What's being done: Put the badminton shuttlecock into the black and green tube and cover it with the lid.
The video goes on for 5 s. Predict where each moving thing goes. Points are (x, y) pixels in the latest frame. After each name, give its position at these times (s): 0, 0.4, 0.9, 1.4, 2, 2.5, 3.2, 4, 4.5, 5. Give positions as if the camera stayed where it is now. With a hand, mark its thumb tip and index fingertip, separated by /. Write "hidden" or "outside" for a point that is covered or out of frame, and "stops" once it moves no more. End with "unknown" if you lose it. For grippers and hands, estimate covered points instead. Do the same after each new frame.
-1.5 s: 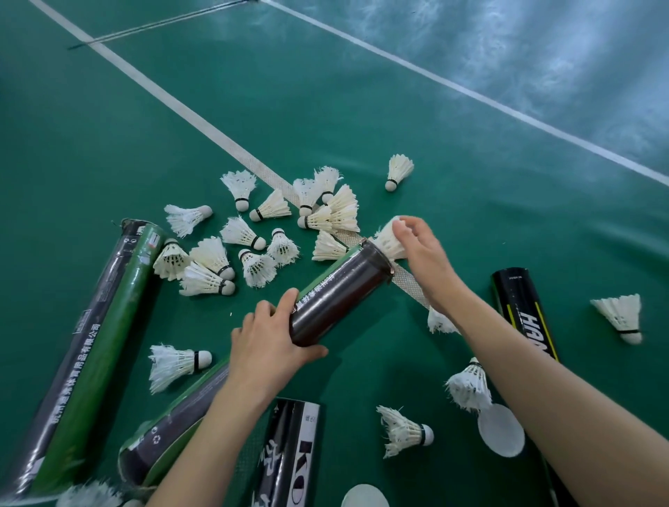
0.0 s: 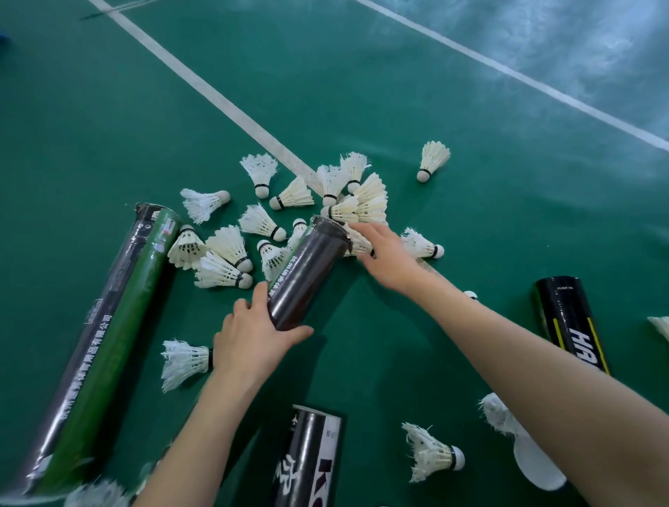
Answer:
black and green tube: (246, 361) (229, 371) (252, 374) (299, 322) (364, 225) (374, 222) (369, 229) (335, 223) (281, 324) (295, 348)
white feather shuttlecock: (358, 243) (347, 267) (417, 232) (452, 157) outside hidden hidden hidden hidden hidden
left hand: (312, 325)/(261, 281) (299, 331)/(250, 285) (336, 344)/(294, 285) (378, 311)/(325, 237) (432, 239)/(364, 171) (436, 223)/(380, 182) (420, 232)/(386, 185) (393, 234)/(353, 161) (365, 314)/(338, 248) (371, 337)/(342, 278)
right hand: (361, 254)/(348, 223) (349, 267)/(345, 254) (430, 207)/(428, 224) (458, 159)/(438, 156) (386, 84)/outside (410, 99)/(436, 33) (382, 103)/(418, 27) (412, 127)/(462, 70) (412, 236)/(436, 229) (409, 262)/(423, 261)

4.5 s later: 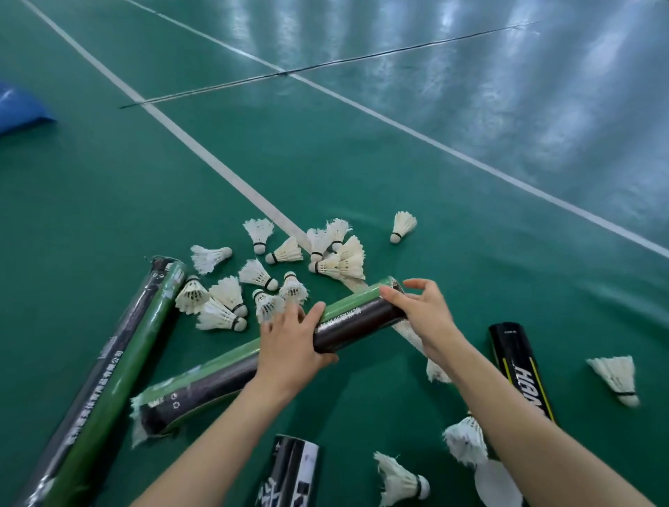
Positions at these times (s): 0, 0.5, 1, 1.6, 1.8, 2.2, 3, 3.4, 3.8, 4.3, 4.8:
black and green tube: (272, 358) (283, 382) (246, 415) (195, 408) (193, 404) (216, 417) (272, 392) (273, 389) (269, 389) (293, 376) (308, 328)
white round lid: (294, 369) (294, 369) (274, 376) (258, 380) (255, 381) (344, 381) (390, 309) (386, 310) (383, 307) hidden hidden
left hand: (342, 350)/(322, 295) (348, 373)/(324, 321) (318, 384)/(289, 339) (266, 358)/(222, 328) (260, 356)/(218, 326) (294, 380)/(262, 340) (338, 376)/(312, 323) (340, 371)/(315, 319) (337, 367)/(311, 315) (347, 326)/(324, 314) (308, 264)/(304, 287)
right hand: (378, 286)/(398, 281) (380, 308)/(392, 308) (367, 377)/(374, 360) (290, 395)/(266, 369) (276, 398)/(271, 371) (351, 384)/(364, 369) (395, 285)/(396, 293) (383, 296)/(375, 284) (377, 293)/(368, 283) (368, 299)/(377, 288) (316, 375)/(323, 357)

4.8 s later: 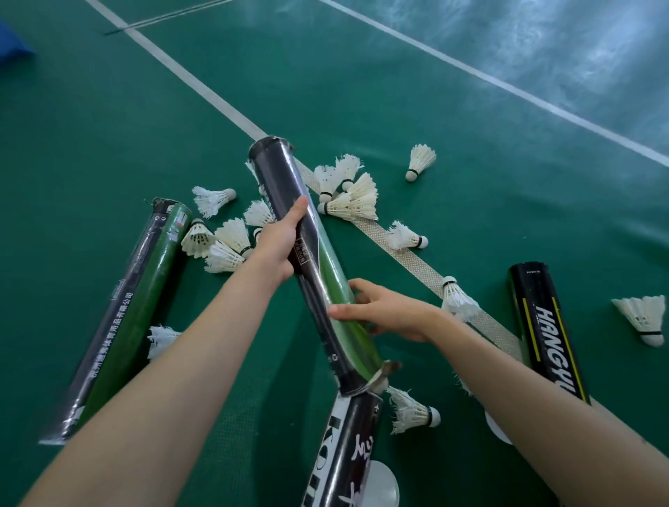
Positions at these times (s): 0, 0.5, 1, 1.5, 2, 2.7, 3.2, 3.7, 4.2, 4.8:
black and green tube: (317, 267) (339, 266) (316, 260) (329, 253) (326, 218) (281, 223) (300, 220) (307, 264) (263, 366) (257, 372)
white feather shuttlecock: hidden (475, 257) (464, 202) (448, 118) outside outside (410, 164) (351, 273) stops
left hand: (314, 199)/(312, 225) (330, 286)/(304, 248) (343, 271)/(317, 225) (355, 274)/(325, 228) (382, 189)/(336, 146) (352, 101)/(292, 37) (352, 170)/(309, 124) (373, 230)/(333, 172) (366, 354)/(346, 289) (363, 372)/(351, 304)
right hand: (326, 312)/(333, 296) (392, 293)/(380, 241) (380, 231)/(395, 170) (431, 136)/(427, 136) (374, 30)/(372, 32) outside (427, 155)/(418, 166) (389, 259)/(390, 263) (420, 364)/(424, 352) (376, 506)/(370, 462)

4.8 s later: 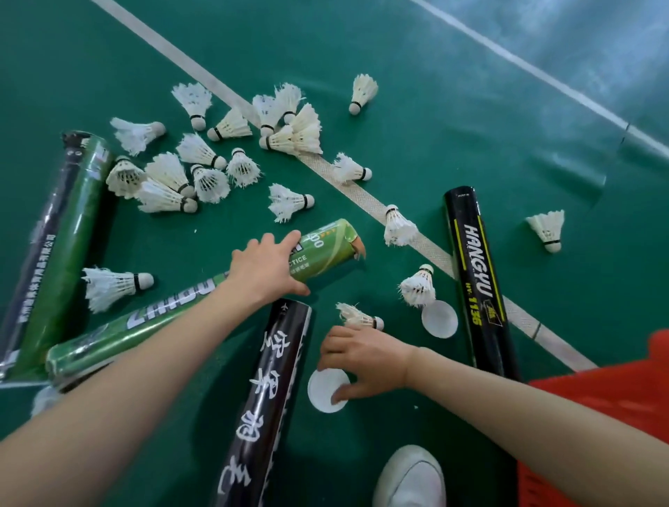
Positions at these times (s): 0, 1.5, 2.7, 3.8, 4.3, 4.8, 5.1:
black and green tube: (209, 301) (243, 101) (183, 60) (179, 60) (193, 45) (184, 27) (178, 18)
white round lid: (328, 389) outside outside outside outside outside outside
left hand: (313, 291)/(298, 232) (319, 110)/(252, 37) outside outside outside outside outside
right hand: (330, 397)/(324, 365) outside outside outside outside outside outside

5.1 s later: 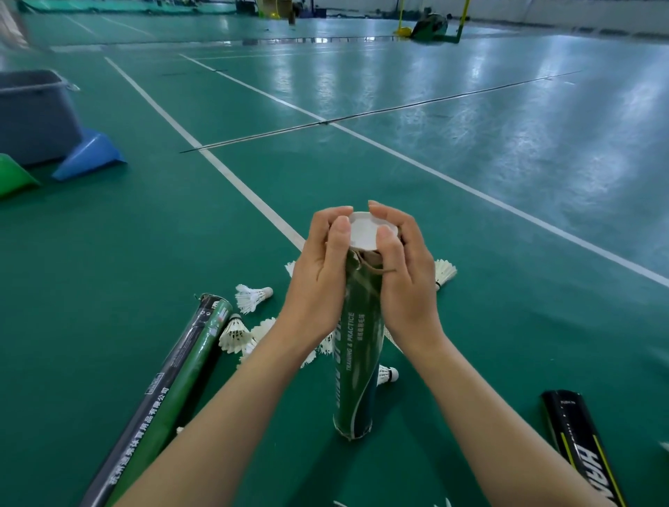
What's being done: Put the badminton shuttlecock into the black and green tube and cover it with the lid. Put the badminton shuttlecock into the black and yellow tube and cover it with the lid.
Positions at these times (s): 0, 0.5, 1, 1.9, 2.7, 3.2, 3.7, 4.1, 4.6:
black and green tube: (360, 335) (369, 334) (314, 389) (290, 498) stops
black and yellow tube: (583, 452) (583, 452) (583, 452) outside (519, 442) (442, 393) (371, 393) (334, 398) (353, 394)
white round lid: (368, 230) (386, 224) hidden hidden hidden hidden hidden hidden hidden
white feather shuttlecock: (491, 439) (491, 439) (491, 439) (491, 439) (491, 439) (491, 439) (491, 439) (491, 439) (485, 409)
left hand: (342, 218)/(359, 211) (396, 321)/(376, 273) (371, 366)/(339, 311) (453, 476)/(445, 444) (530, 451)/(503, 443) (450, 405)/(428, 385) (368, 402)/(352, 342) (352, 394)/(341, 341) (369, 397)/(357, 347)
right hand: (383, 225)/(369, 208) (406, 222)/(392, 214) (424, 295)/(396, 309) (531, 436)/(550, 402) (505, 346)/(559, 342) (462, 314)/(466, 321) (424, 314)/(458, 310) (450, 342)/(441, 342) (473, 408)/(499, 402)

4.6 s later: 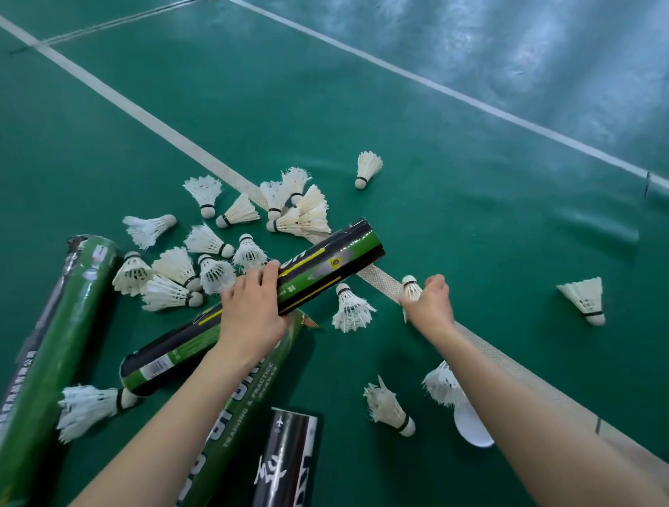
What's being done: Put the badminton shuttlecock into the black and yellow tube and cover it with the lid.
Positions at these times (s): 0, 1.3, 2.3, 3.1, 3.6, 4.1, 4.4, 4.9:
black and yellow tube: (254, 307) (243, 288) (215, 311) (233, 303) (205, 323) (200, 330) (212, 320) (235, 316)
white feather shuttlecock: (351, 308) (351, 308) (351, 308) (351, 308) (351, 308) (378, 279) (384, 243) (374, 254)
white feather shuttlecock: hidden (356, 264) (353, 243) hidden hidden hidden hidden hidden
left hand: (294, 306)/(273, 259) (270, 299)/(258, 251) (258, 317)/(245, 266) (265, 317)/(250, 266) (250, 316)/(237, 266) (241, 323)/(239, 271) (248, 319)/(249, 266) (275, 311)/(261, 265)
right hand: (402, 293)/(426, 283) (364, 259)/(355, 226) (351, 240)/(357, 226) (370, 226)/(348, 216) (355, 300)/(355, 287) (393, 266)/(389, 272) (395, 231)/(390, 233) (381, 233)/(352, 223)

